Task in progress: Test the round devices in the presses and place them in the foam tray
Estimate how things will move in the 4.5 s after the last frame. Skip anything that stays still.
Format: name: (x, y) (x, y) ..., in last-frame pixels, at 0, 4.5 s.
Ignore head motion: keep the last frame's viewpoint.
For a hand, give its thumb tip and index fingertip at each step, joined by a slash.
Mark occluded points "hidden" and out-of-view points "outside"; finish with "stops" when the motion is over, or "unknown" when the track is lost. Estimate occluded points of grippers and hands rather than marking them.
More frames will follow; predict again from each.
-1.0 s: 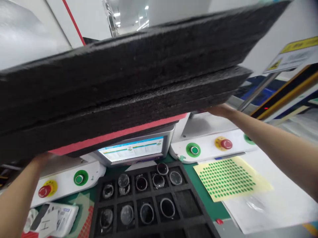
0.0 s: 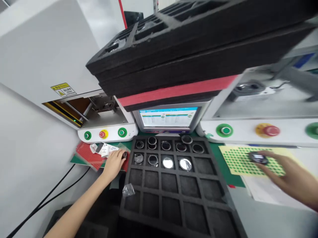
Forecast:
round black device: (258, 158) (250, 158)
right hand: (254, 161)/(254, 157) (230, 97)/(231, 98)

